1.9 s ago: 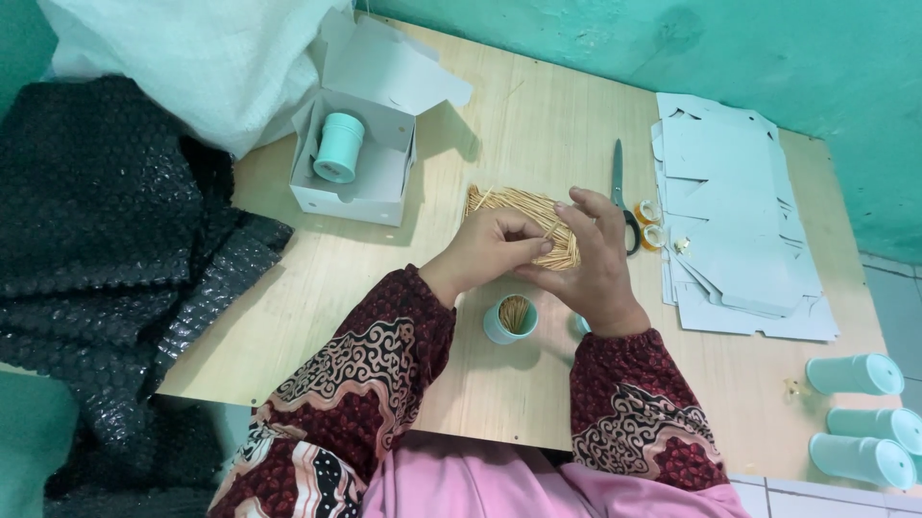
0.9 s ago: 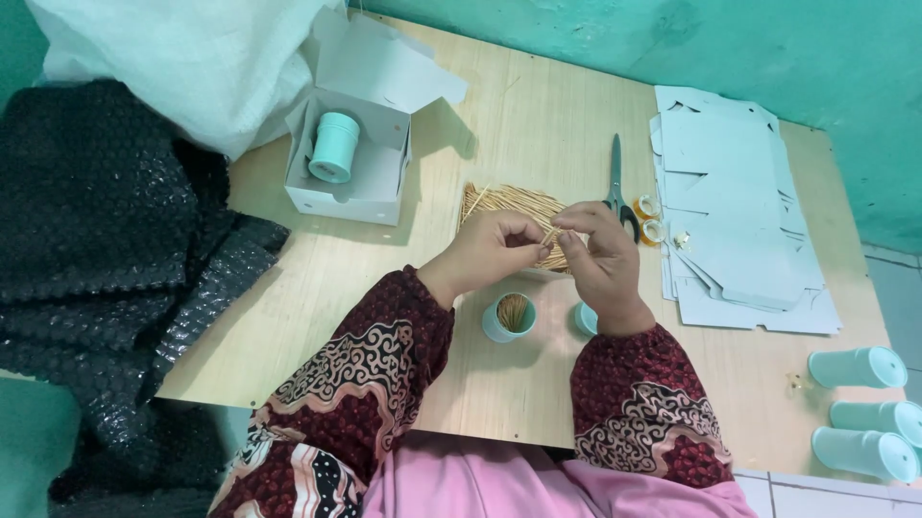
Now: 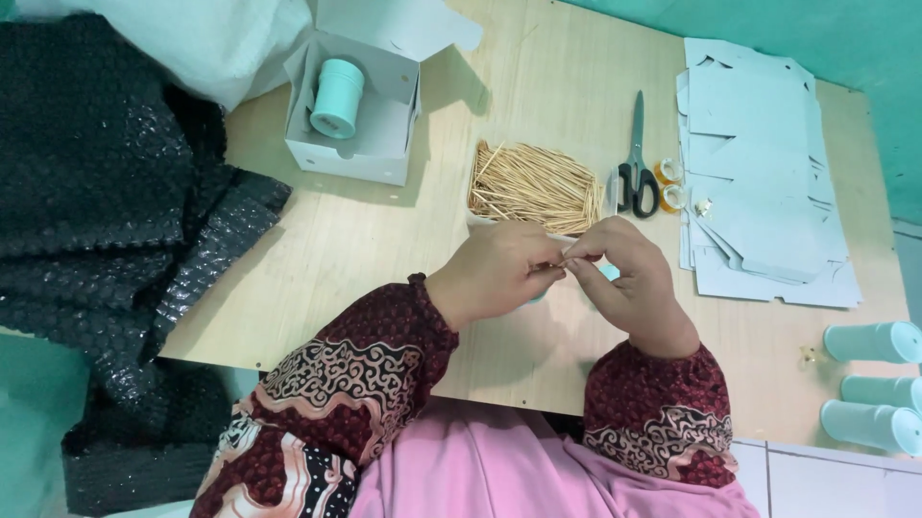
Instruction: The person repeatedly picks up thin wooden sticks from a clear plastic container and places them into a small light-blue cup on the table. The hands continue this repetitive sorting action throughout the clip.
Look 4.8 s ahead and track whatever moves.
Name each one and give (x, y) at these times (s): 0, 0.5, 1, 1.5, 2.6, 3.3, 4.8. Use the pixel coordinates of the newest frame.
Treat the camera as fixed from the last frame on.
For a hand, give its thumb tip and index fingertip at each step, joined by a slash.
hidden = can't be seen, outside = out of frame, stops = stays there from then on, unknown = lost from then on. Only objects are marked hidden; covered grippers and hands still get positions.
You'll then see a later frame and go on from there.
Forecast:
small bunch of wooden toothpicks: (562, 263) (531, 277) (526, 279) (527, 278) hidden hidden hidden
left hand: (558, 269)/(558, 267) (529, 262)/(523, 266) (516, 276)/(512, 272) (517, 275)/(510, 272) (540, 251)/(532, 250) (538, 181)/(539, 187) (540, 158)/(547, 157)
right hand: (570, 257)/(567, 257) (544, 275)/(535, 273) (531, 277)/(521, 272) (544, 274)/(526, 264) (564, 255)/(549, 247) (550, 204)/(549, 200) (567, 187)/(588, 148)

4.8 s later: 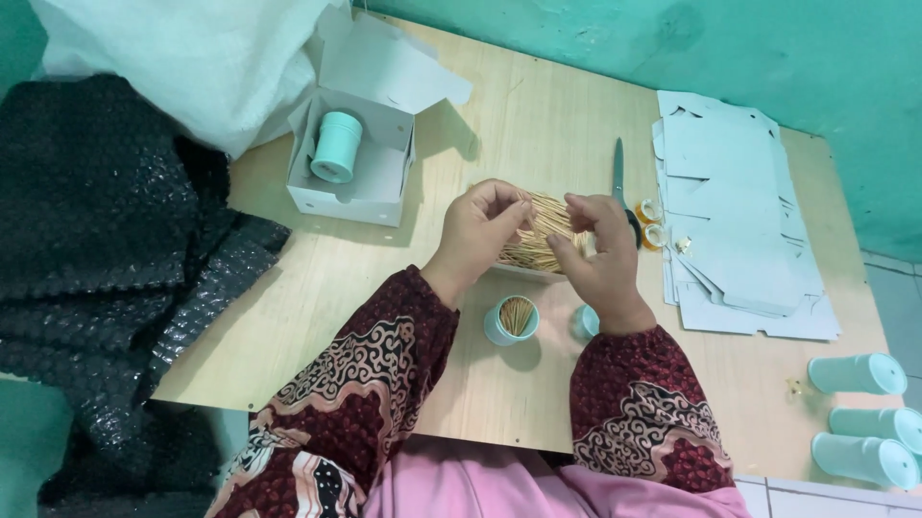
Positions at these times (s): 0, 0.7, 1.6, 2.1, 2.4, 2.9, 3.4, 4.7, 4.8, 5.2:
small bunch of wooden toothpicks: (524, 214) (541, 254) (541, 254) (548, 254) (555, 266) (548, 300) (525, 310) (520, 309) hidden hidden
left hand: (525, 205)/(531, 204) (546, 238)/(549, 232) (546, 263)/(550, 249) (546, 260)/(556, 254) (549, 266)/(559, 261) (545, 308)/(549, 307) (525, 311)/(525, 297) (517, 318)/(504, 299) (526, 304)/(518, 290) (522, 229)/(523, 226)
right hand: (551, 231)/(569, 197) (522, 295)/(548, 210) (522, 285)/(545, 222) (552, 250)/(551, 239) (560, 258)/(559, 254) (553, 296)/(550, 297) (533, 307)/(528, 307) (541, 302)/(521, 298) (548, 293)/(532, 290) (548, 237)/(544, 227)

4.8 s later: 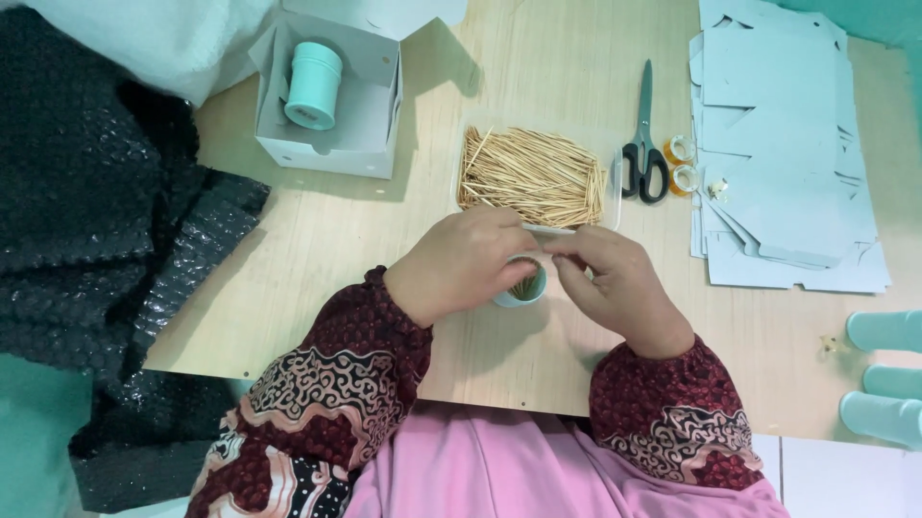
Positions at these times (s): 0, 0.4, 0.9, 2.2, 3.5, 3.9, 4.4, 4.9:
small bunch of wooden toothpicks: hidden hidden hidden (546, 170) (527, 180) (539, 208) (540, 207) (559, 201)
left hand: (535, 267)/(526, 251) (531, 179)/(533, 176) (519, 179)/(529, 174) (540, 171)/(546, 166) (535, 164)/(538, 167) (545, 199)/(548, 198) (549, 204)/(552, 200) (554, 207)/(561, 201)
right hand: (560, 254)/(541, 252) (562, 187)/(557, 176) (546, 193)/(543, 186) (552, 174)/(544, 172) (529, 217)/(558, 175) (513, 247)/(550, 153) (517, 241)/(546, 162) (567, 193)/(563, 180)

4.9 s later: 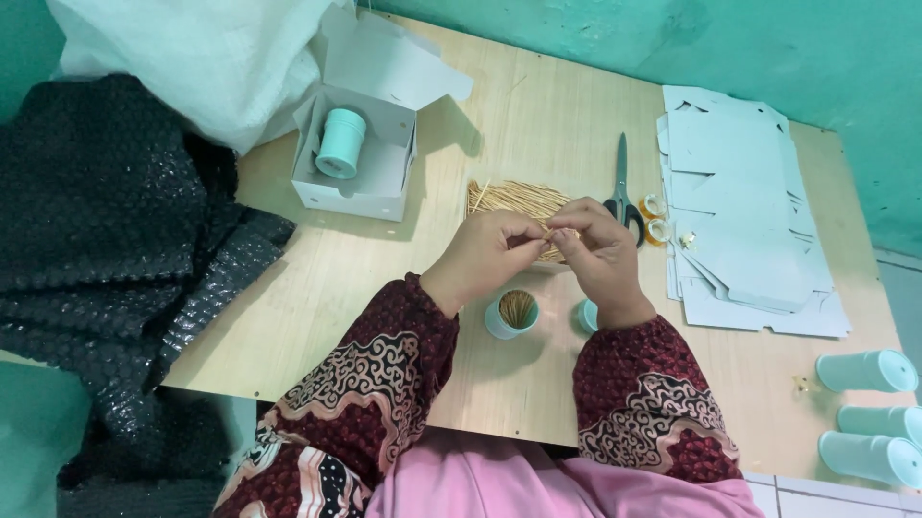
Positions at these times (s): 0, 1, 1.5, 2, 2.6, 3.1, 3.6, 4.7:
small bunch of wooden toothpicks: (547, 239) (557, 286) (541, 305) (532, 302) (530, 296) hidden hidden hidden
left hand: (543, 244)/(550, 240) (561, 291)/(563, 291) (534, 339)/(543, 301) (522, 344)/(532, 302) (518, 329)/(525, 288) (511, 336)/(526, 288) (510, 333)/(525, 289) (530, 239)/(525, 226)
right hand: (555, 232)/(550, 221) (560, 282)/(564, 281) (548, 297)/(547, 298) (539, 298)/(537, 297) (537, 299)/(533, 295) (564, 289)/(545, 288) (560, 290)/(537, 291) (556, 230)/(549, 222)

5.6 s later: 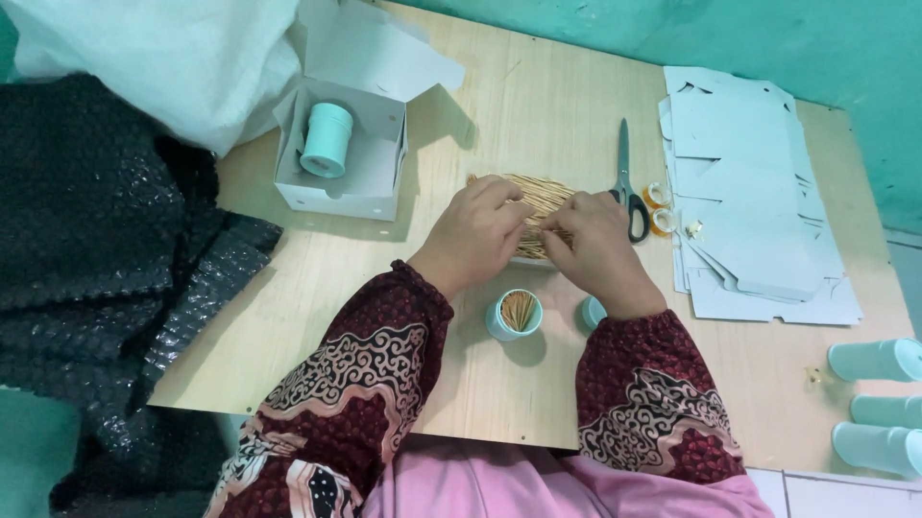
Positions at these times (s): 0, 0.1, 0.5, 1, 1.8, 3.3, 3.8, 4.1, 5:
small bunch of wooden toothpicks: hidden hidden hidden (521, 201) (543, 218) (524, 219) (527, 212) (526, 204) (533, 209)
left hand: (522, 220)/(523, 214) (523, 220)/(525, 215) (517, 210)/(498, 151) (523, 204)/(526, 197) (539, 231)/(547, 219) (526, 223)/(529, 218) (528, 211)/(532, 205) (523, 204)/(530, 198) (535, 216)/(535, 213)
right hand: (545, 233)/(543, 230) (544, 232)/(545, 229) (551, 216)/(548, 215) (546, 220)/(539, 218) (549, 219)/(551, 212) (551, 220)/(548, 195) (543, 230)/(541, 228) (549, 224)/(546, 225) (565, 208)/(570, 188)

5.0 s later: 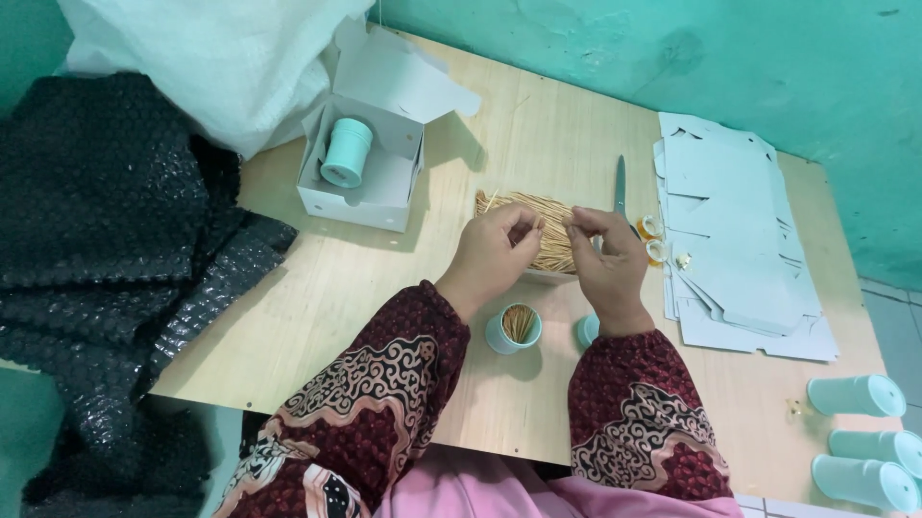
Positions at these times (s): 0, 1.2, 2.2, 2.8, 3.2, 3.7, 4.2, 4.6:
small bunch of wooden toothpicks: (539, 226) (522, 222) (537, 252) (538, 257) (547, 259) (559, 297) (548, 306) (528, 311)
left hand: (540, 233)/(540, 230) (524, 214)/(527, 209) (543, 238)/(542, 236) (544, 255)/(545, 251) (550, 261)/(554, 256) (562, 301)/(563, 298) (554, 310)/(557, 305) (537, 295)/(542, 292)
right hand: (568, 228)/(574, 209) (547, 244)/(553, 232) (513, 292)/(552, 201) (515, 289)/(543, 217) (538, 283)/(552, 226) (564, 296)/(565, 288) (558, 300)/(558, 298) (540, 308)/(536, 310)

